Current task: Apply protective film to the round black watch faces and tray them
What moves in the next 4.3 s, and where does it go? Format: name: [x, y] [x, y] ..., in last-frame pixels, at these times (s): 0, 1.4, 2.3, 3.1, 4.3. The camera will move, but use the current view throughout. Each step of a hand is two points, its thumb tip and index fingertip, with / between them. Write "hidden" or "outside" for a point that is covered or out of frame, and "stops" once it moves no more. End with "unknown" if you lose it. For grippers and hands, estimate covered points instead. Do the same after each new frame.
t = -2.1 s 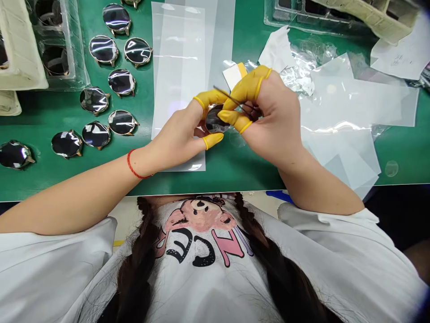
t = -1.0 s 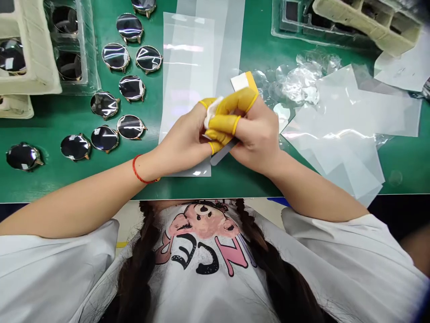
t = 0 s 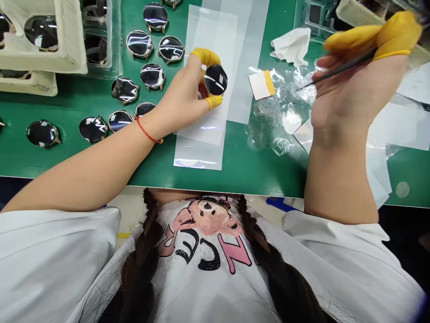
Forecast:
round black watch face: [216, 80] [226, 88] [226, 89] [241, 108] [241, 109]
black tweezers: [343, 68] [296, 97] [310, 91] [322, 76] [324, 73]
left hand: [222, 105]/[221, 69] [217, 112]/[227, 84] [219, 112]/[228, 81] [243, 129]/[252, 97] [244, 129]/[252, 95]
right hand: [265, 58]/[259, 69] [258, 104]/[265, 113] [278, 94]/[284, 103] [299, 81]/[313, 78] [299, 81]/[300, 86]

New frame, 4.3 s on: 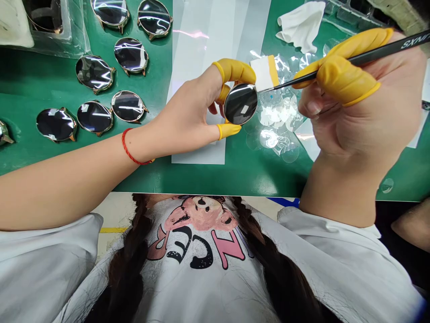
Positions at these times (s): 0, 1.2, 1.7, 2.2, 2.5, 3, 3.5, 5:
round black watch face: [241, 104] [233, 88] outside hidden hidden outside [247, 99] [231, 89]
black tweezers: [349, 63] hidden [356, 29] [343, 50] [339, 49] [350, 39] [286, 90] outside
left hand: [244, 129]/[255, 87] [234, 112]/[244, 70] outside unknown

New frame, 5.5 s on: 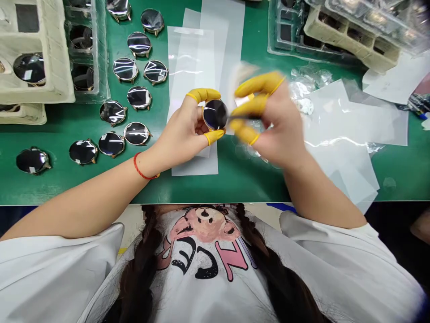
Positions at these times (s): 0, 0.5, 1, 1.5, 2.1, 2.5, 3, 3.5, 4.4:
round black watch face: [215, 115] [215, 117] [216, 114] [213, 120] [208, 116] [208, 109] [210, 112] [210, 112] [212, 116]
black tweezers: [259, 106] [220, 160] [230, 158] [219, 153] [261, 110] [250, 118] [248, 118] [311, 91] [307, 96]
white wiping cloth: [243, 79] [207, 125] [211, 124] [212, 116] [270, 62] stops
left hand: [230, 136]/[219, 104] [229, 137]/[223, 105] [231, 137]/[223, 104] [230, 143]/[227, 112] [211, 130]/[213, 106] [205, 125]/[209, 106] [205, 125]/[210, 110] [210, 127]/[215, 104] [208, 130]/[212, 111]
right hand: [234, 119]/[230, 117] [213, 131]/[200, 125] [216, 127]/[208, 124] [218, 124]/[206, 122] [255, 78]/[237, 120] [216, 139]/[222, 131] [215, 139]/[220, 133] [269, 103]/[273, 99] [256, 117]/[256, 111]

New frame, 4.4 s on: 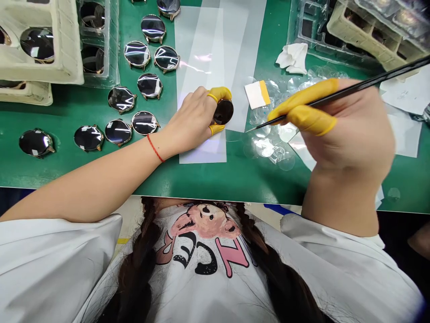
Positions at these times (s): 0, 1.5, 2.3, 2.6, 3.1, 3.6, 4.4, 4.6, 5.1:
round black watch face: [223, 111] [233, 116] [235, 117] [235, 118] [111, 134] [163, 160] [204, 157] stops
black tweezers: [343, 92] [341, 83] [339, 84] [388, 61] [332, 75] [303, 69] [307, 103] stops
yellow and white squeegee card: [257, 94] [257, 94] [257, 94] [257, 94] [257, 94] [257, 94] [254, 90] [253, 89] [218, 153]
left hand: [218, 126]/[224, 105] [236, 135]/[238, 103] [234, 136]/[238, 103] [229, 137]/[240, 106] [128, 151]/[121, 118] [169, 171]/[165, 150] [204, 167]/[202, 137] [200, 169]/[200, 136] [203, 170]/[202, 148]
right hand: [279, 113]/[279, 107] [287, 91]/[290, 94] [285, 93]/[288, 97] [361, 49]/[366, 50] [323, 58]/[311, 70] [292, 97]/[284, 90] [251, 99]/[259, 86] [251, 96]/[258, 94] [210, 157]/[214, 150]

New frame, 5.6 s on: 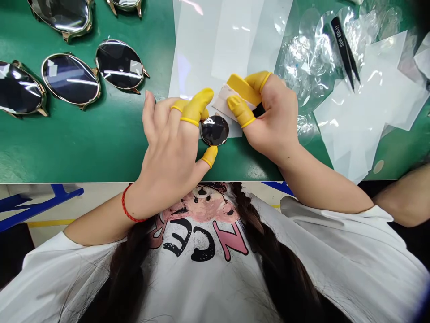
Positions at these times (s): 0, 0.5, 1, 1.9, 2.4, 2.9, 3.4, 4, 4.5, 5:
yellow and white squeegee card: [236, 97] [226, 111] [238, 92] [227, 125] [220, 157] [231, 150] [239, 128] [245, 113] [236, 108] [245, 127]
left hand: [215, 148]/[215, 113] [214, 148]/[215, 108] [214, 148]/[214, 83] [216, 145]/[221, 117] [209, 144]/[225, 119] [214, 143]/[221, 117] [217, 146]/[214, 113] [213, 146]/[215, 115] [209, 144]/[214, 113] [211, 145]/[218, 101]
right hand: [228, 96]/[232, 101] [214, 112]/[222, 114] [232, 100]/[234, 104] [234, 128]/[215, 127] [232, 157]/[217, 153] [235, 157]/[223, 151] [235, 135]/[232, 128] [240, 118]/[238, 112] [230, 109]/[234, 114] [241, 129]/[241, 130]

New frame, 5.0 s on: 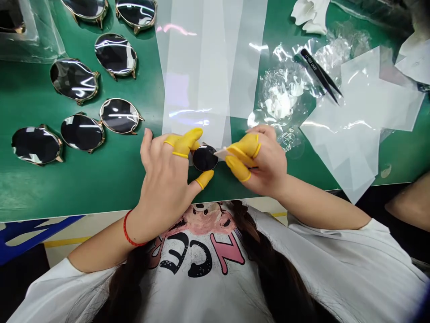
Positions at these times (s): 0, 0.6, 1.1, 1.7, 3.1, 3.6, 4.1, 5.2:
round black watch face: [120, 116] [120, 116] [120, 116] [120, 116] [204, 157] stops
yellow and white squeegee card: [230, 153] [223, 154] [225, 142] [234, 130] [236, 125] [216, 156] [221, 154] [208, 124]
right hand: [226, 156]/[227, 155] [224, 153]/[222, 154] [218, 141]/[230, 146] [231, 134]/[243, 141] [229, 128]/[237, 128] [212, 157]/[223, 161] [213, 153]/[224, 154] [200, 133]/[210, 130]

